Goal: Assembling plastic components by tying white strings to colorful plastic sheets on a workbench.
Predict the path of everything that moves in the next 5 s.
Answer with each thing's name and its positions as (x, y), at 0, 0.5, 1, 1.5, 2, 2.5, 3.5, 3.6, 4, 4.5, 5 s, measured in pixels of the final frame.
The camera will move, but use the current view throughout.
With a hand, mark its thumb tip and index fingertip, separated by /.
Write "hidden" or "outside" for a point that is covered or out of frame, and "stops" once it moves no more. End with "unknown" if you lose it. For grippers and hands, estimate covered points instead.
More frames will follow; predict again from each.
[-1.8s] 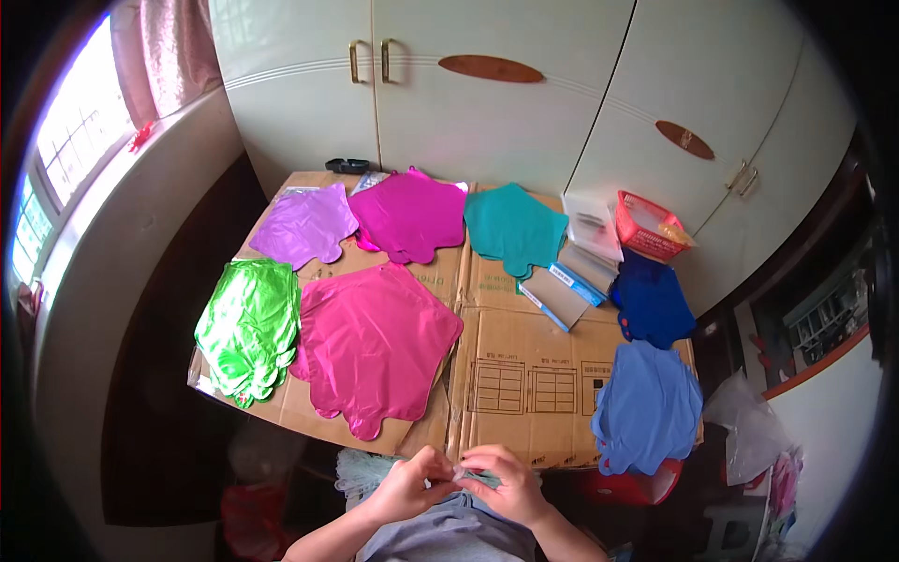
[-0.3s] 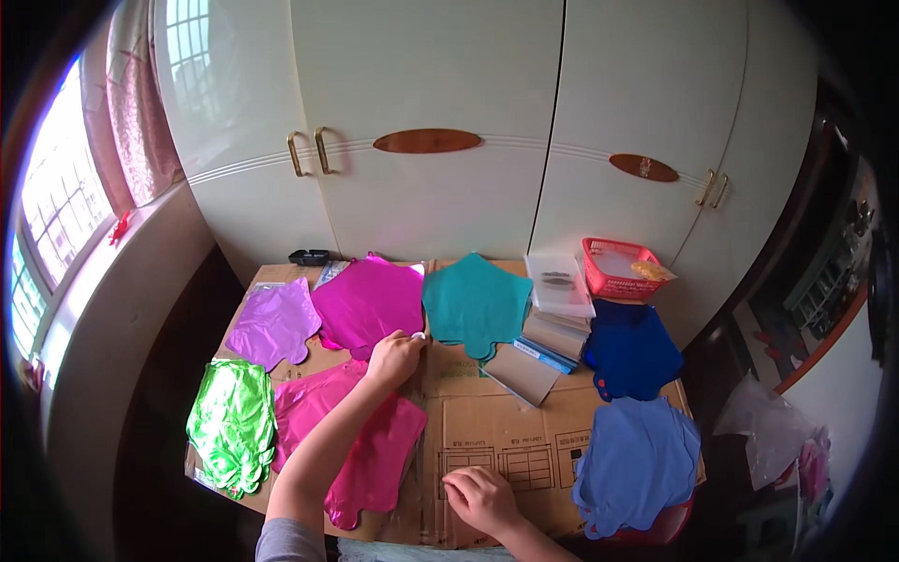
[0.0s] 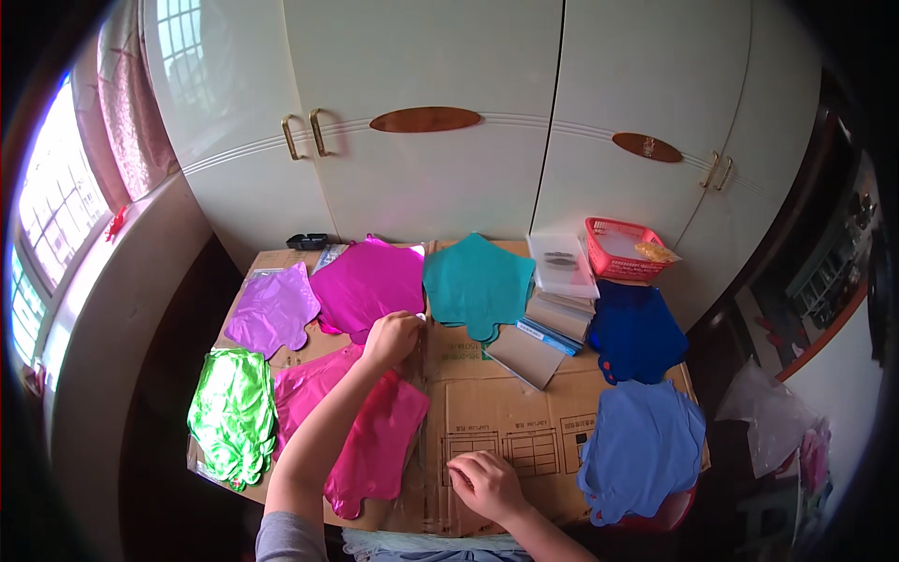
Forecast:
white ribbon coil: hidden hidden hidden hidden hidden hidden outside (424, 561) outside outside outside
left hand: (414, 327)/(421, 323) (410, 326)/(421, 311) (396, 452)/(416, 422) (434, 551)/(433, 539) (438, 551)/(438, 538) (427, 518)/(422, 501) outside (370, 557)/(368, 553) (249, 513)/(253, 523) outside outside
right hand: (454, 471)/(455, 467) (456, 469)/(455, 464) (495, 559)/(488, 553) (480, 543)/(482, 529) (471, 548)/(470, 538) (472, 554)/(471, 543) outside outside/(478, 561) outside outside/(452, 558) outside

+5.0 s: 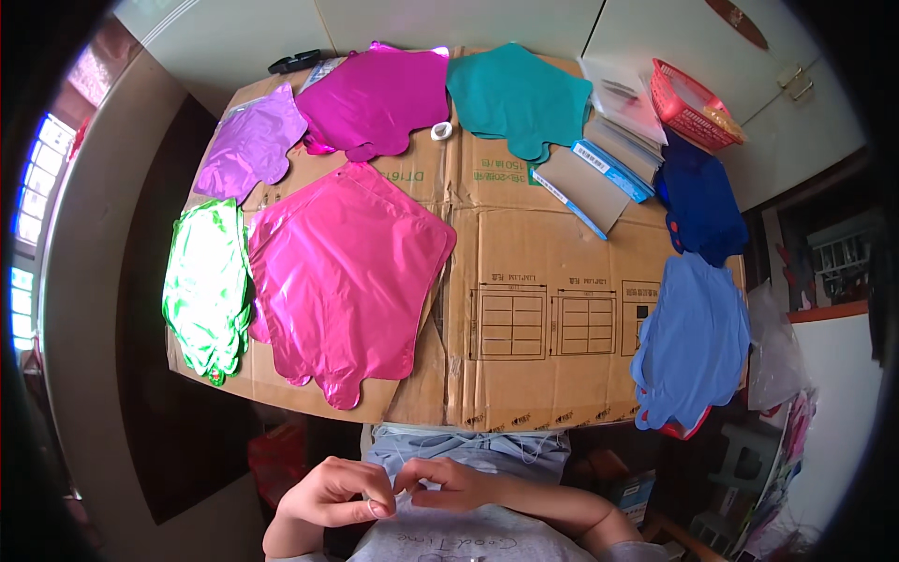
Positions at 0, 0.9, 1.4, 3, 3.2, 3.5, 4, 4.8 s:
white ribbon coil: (378, 506) (381, 504) (340, 455) (184, 460) (172, 446) (326, 424) (377, 444) (456, 468)
left hand: (385, 511)/(386, 511) (368, 504)/(379, 506) (336, 458)/(337, 453) unknown
right hand: (409, 501)/(397, 489) (397, 484)/(395, 478) (374, 466)/(367, 461) (379, 430)/(368, 427) (372, 434)/(364, 434) (384, 456)/(376, 457) (406, 454)/(395, 453) (715, 462)/(715, 468)

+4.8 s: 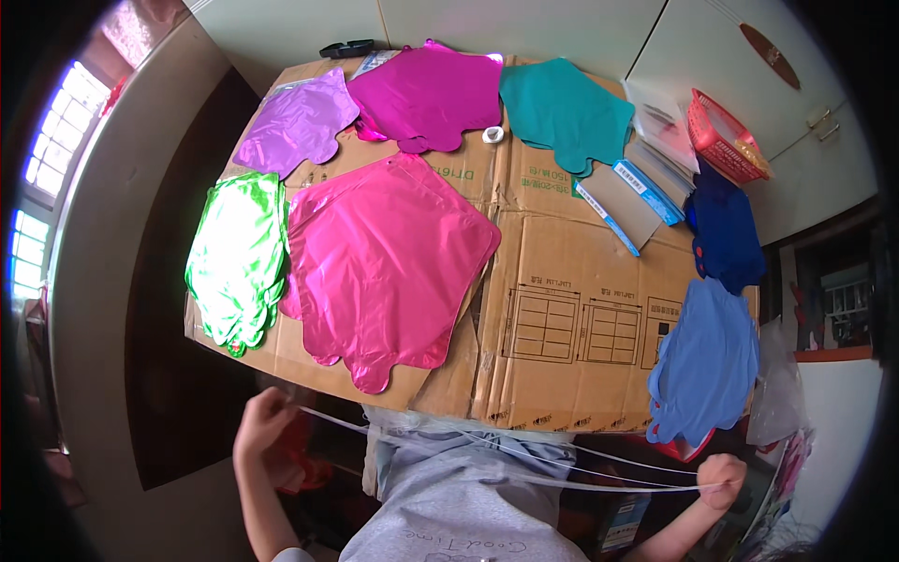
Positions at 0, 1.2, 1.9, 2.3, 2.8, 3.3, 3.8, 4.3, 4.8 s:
white ribbon coil: (471, 464) (500, 463) (472, 492) (457, 467) (451, 472) (443, 473) (449, 479) (451, 485) (466, 476)
left hand: (296, 413)/(290, 405) (471, 475)/(479, 464) (460, 485)/(477, 484) (446, 483)/(459, 480) (445, 487)/(458, 483) (439, 472)/(451, 470) (441, 476)/(458, 470) (437, 484)/(453, 480) (450, 486)/(468, 483)
right hand: (716, 480)/(715, 486) (544, 494)/(542, 441) (487, 474)/(488, 470) (462, 494)/(461, 489) (462, 484)/(459, 484) (463, 474)/(460, 472) (463, 471)/(458, 466) (469, 476)/(463, 471) (480, 472)/(475, 466)

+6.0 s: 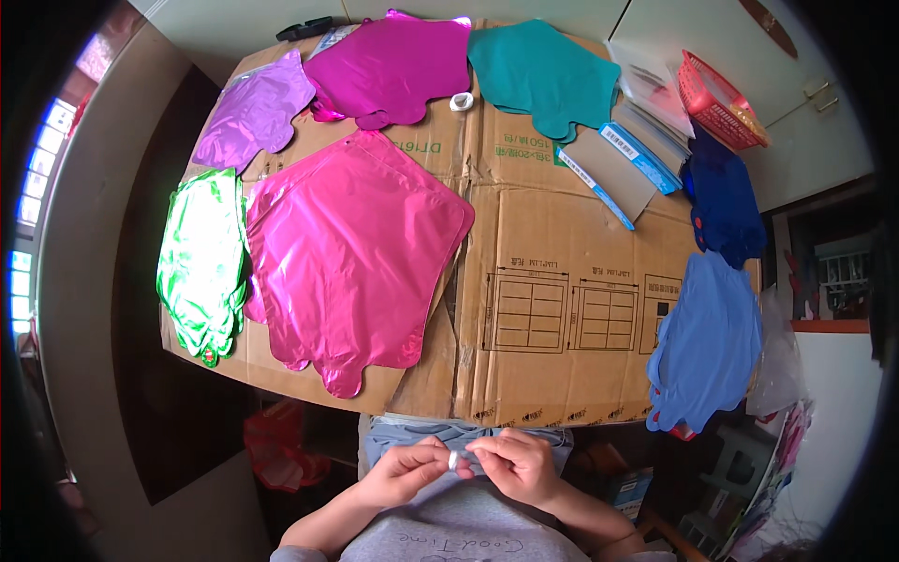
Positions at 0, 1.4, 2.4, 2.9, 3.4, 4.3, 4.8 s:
white ribbon coil: (454, 459) (429, 442) (444, 448) (444, 464) (463, 458) (471, 429) (482, 412)
left hand: (443, 466)/(462, 464) (415, 453)/(435, 442) (441, 465)/(453, 445) (440, 476)/(447, 476) (461, 469)/(464, 461) (477, 439)/(456, 412) (484, 421)/(479, 396)
right hand: (481, 453)/(473, 448) (452, 456)/(440, 441) (453, 459)/(457, 454) (460, 485)/(444, 469) (481, 465)/(468, 451) (485, 432)/(486, 416) (497, 409)/(494, 400)

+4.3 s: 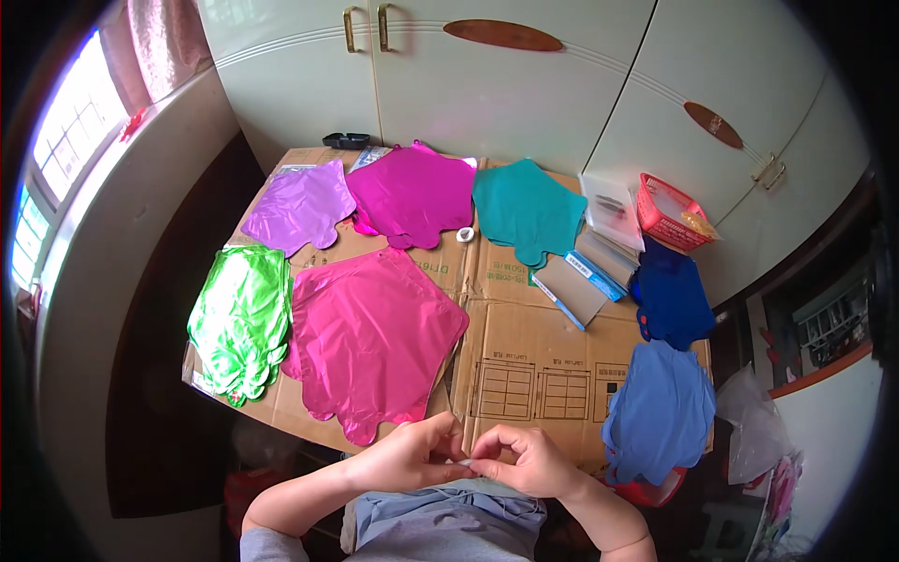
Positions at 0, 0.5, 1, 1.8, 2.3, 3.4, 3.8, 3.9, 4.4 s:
white ribbon coil: (462, 462) (470, 449) (486, 398) (453, 241) stops
white ribbon coil: hidden hidden hidden hidden hidden (423, 510) (403, 510) (341, 485) (429, 531)
left hand: (466, 472)/(451, 452) (472, 457)/(469, 440) (477, 400)/(480, 377) (448, 262)/(460, 248) (429, 367)/(440, 348) (351, 493)/(344, 490) (247, 455)/(243, 459) (275, 485)/(271, 481) (422, 551)/(419, 547)
right hand: (472, 466)/(473, 456) (481, 449)/(479, 443) (499, 405)/(496, 397) (503, 452)/(499, 446) (502, 508)/(495, 501) (489, 527)/(492, 525) (578, 519)/(579, 520) (562, 522)/(561, 513) (440, 554)/(427, 546)

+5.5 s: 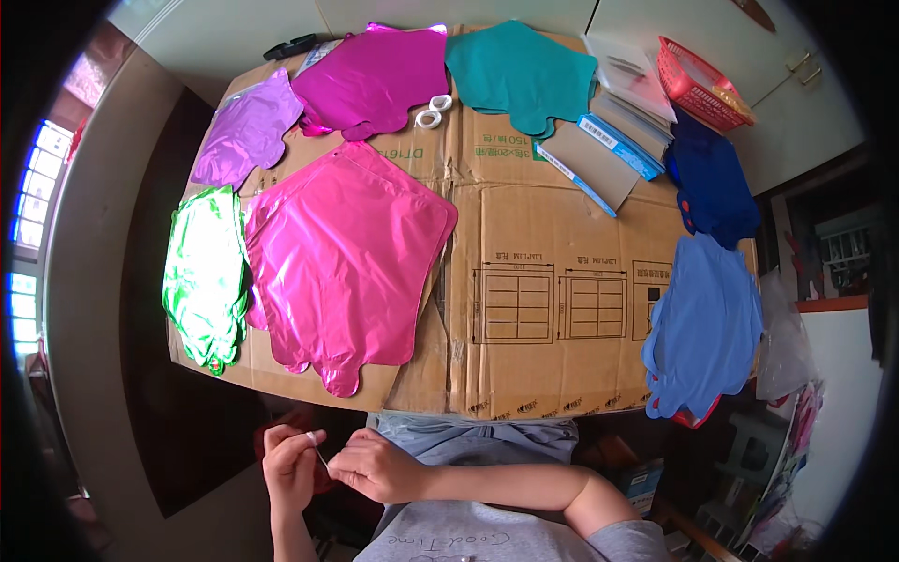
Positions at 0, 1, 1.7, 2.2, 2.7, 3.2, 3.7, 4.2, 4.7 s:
white ribbon coil: (313, 443) (278, 436) (184, 431) (324, 477) (365, 485) (360, 469) (350, 442) (344, 442) (323, 429)
left hand: (304, 448)/(309, 449) (227, 438)/(237, 440) (72, 431)/(73, 418) (324, 479)/(323, 478) (354, 478)/(363, 477) (347, 470)/(355, 471) (343, 455)/(353, 447) (340, 456)/(349, 449) (321, 432)/(321, 434)
right hand: (338, 469)/(338, 467) (378, 431)/(372, 428) (384, 431)/(374, 416) (361, 499)/(344, 471) (377, 465)/(378, 461) (371, 465)/(369, 460) (368, 458)/(367, 456) (366, 461)/(364, 457) (390, 431)/(374, 425)

